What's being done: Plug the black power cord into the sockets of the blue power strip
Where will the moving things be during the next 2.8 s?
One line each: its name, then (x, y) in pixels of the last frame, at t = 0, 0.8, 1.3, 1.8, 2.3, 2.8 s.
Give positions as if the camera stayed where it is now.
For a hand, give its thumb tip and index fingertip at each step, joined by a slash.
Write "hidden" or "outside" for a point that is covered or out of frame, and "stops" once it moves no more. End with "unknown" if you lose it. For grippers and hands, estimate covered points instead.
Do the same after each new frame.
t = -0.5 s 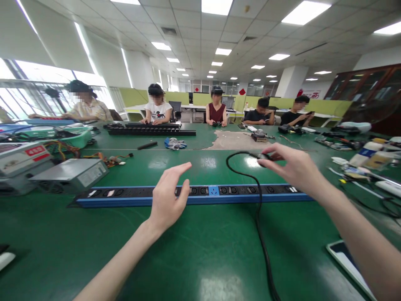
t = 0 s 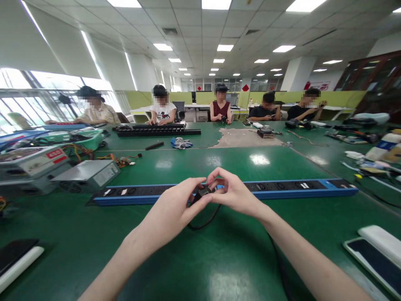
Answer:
black power cord: (213, 217) (257, 202) (137, 179) (134, 238) (127, 237) (123, 242)
left hand: (209, 201)/(210, 183) (203, 196)/(202, 169) unknown
right hand: (206, 199)/(210, 183) (198, 182)/(203, 173) (122, 5)/(124, 46) (135, 174)/(147, 173) (136, 184)/(144, 181) (130, 185)/(141, 180)

